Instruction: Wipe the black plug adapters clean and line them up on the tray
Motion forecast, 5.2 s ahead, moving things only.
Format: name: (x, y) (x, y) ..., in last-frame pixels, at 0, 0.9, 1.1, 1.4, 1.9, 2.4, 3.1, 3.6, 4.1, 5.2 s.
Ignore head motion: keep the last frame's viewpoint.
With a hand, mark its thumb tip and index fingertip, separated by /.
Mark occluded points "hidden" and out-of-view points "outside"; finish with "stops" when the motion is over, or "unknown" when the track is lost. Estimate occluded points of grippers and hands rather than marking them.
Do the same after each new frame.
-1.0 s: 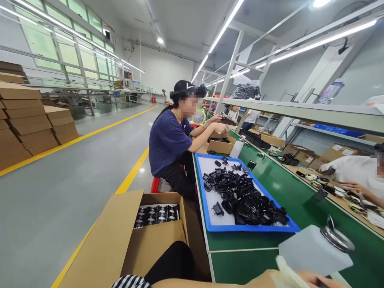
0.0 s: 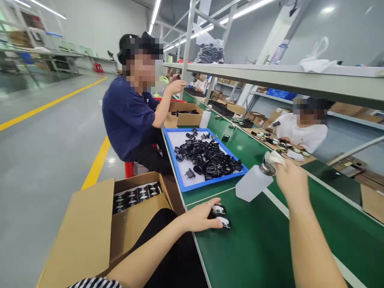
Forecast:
white wiping cloth: (276, 158) (276, 164) (261, 185) (222, 205) (219, 207) (221, 228) (245, 220) (235, 266) (259, 242) (256, 243)
black adapter body: (218, 210) (221, 208) (224, 208) hidden hidden hidden (226, 214) (226, 211) stops
black adapter body: hidden hidden hidden hidden hidden hidden hidden hidden (282, 183) (226, 202)
left hand: (223, 225)/(221, 197) (223, 235)/(221, 203) (222, 232)/(221, 205) (223, 234)/(220, 210) (222, 233)/(223, 207) (222, 227)/(223, 210) (224, 236)/(223, 207) (225, 232)/(223, 205) (224, 230)/(223, 205) (227, 240)/(220, 185)
right hand: (277, 161)/(272, 158) (281, 173)/(275, 161) (264, 192)/(256, 181) (232, 215)/(218, 203) (231, 215)/(218, 204) (232, 233)/(214, 224) (248, 217)/(237, 209) (248, 265)/(231, 250) (273, 181)/(290, 180) (258, 229)/(263, 220)

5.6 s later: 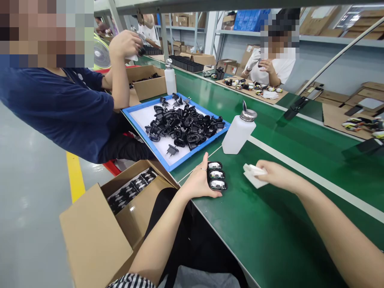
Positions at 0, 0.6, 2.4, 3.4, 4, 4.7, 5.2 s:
white wiping cloth: (255, 175) (235, 168) (239, 185) stops
black adapter body: (217, 185) (219, 189) (218, 193) stops
left hand: (222, 195)/(205, 151) (222, 199)/(210, 152) (212, 171)/(216, 159) (220, 172)/(215, 162) (197, 157)/(199, 152) (163, 130)/(165, 127) (216, 166)/(218, 157)
right hand: (253, 174)/(254, 171) (237, 168)/(228, 163) (221, 166)/(218, 161) (224, 165)/(223, 169) unknown

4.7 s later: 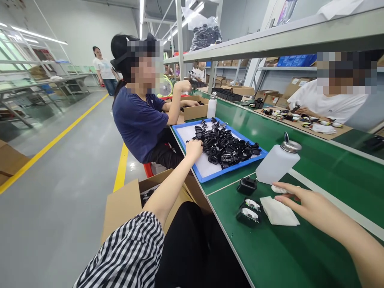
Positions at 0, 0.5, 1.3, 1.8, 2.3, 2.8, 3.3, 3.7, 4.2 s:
black adapter body: (251, 207) (251, 207) (251, 207) (251, 207) (253, 207) (254, 205) (256, 205) (248, 197) (247, 194)
black pronged plug cap: hidden (257, 185) (253, 198) (255, 199) (254, 199) (255, 200) (257, 200) (248, 191) (248, 189)
left hand: (202, 146)/(204, 144) (251, 189)/(254, 180) (248, 206)/(250, 193) (248, 206)/(250, 192) (248, 205)/(252, 195) (251, 208)/(246, 197) (249, 206)/(247, 201) (243, 200)/(238, 194) (211, 151)/(210, 154)
right hand: (277, 194)/(269, 184) (262, 189)/(260, 183) (259, 199)/(257, 196) (260, 202)/(257, 197) (256, 199)/(250, 194) (257, 203)/(250, 199) (256, 201)/(246, 198) (251, 196)/(251, 192) (269, 191)/(275, 199)

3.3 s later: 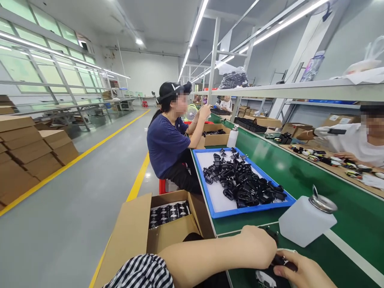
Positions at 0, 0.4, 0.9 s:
black adapter body: (276, 267) (266, 252) (264, 248)
black pronged plug cap: (278, 261) (267, 245) (266, 242)
left hand: (267, 265)/(265, 258) (260, 254)/(254, 243) (228, 184)/(226, 187)
right hand: (276, 261)/(264, 253) (270, 252)/(270, 247) (294, 253)/(303, 267)

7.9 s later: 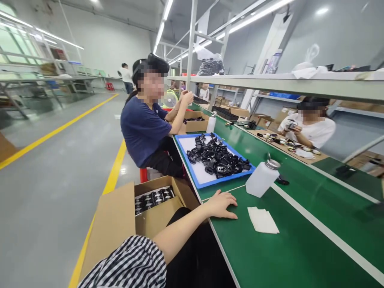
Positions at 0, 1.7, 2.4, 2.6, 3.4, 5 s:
black adapter body: (282, 181) (343, 221) (370, 259) (349, 272) hidden (278, 264)
left hand: (238, 220)/(239, 209) (349, 232)/(344, 215) (355, 257)/(378, 255) (326, 263)/(355, 269) unknown

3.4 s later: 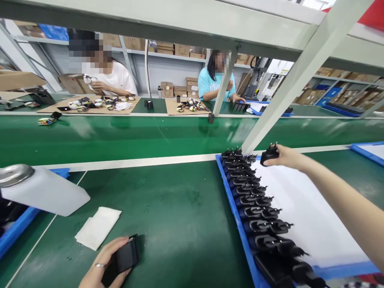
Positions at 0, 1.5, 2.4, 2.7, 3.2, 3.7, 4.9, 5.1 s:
white wiping cloth: (98, 227) (98, 227) (98, 227) (85, 240) (66, 224) outside outside outside
black adapter body: hidden (127, 249) (127, 249) (133, 244) (42, 270) (37, 266) outside outside
black plug adapter: (270, 155) (298, 282) hidden hidden hidden hidden hidden hidden
right hand: (260, 161)/(266, 152) (278, 271)/(300, 241) (117, 214)/(122, 209) (100, 229)/(101, 224) (74, 216)/(78, 206) (64, 272)/(27, 286) outside outside

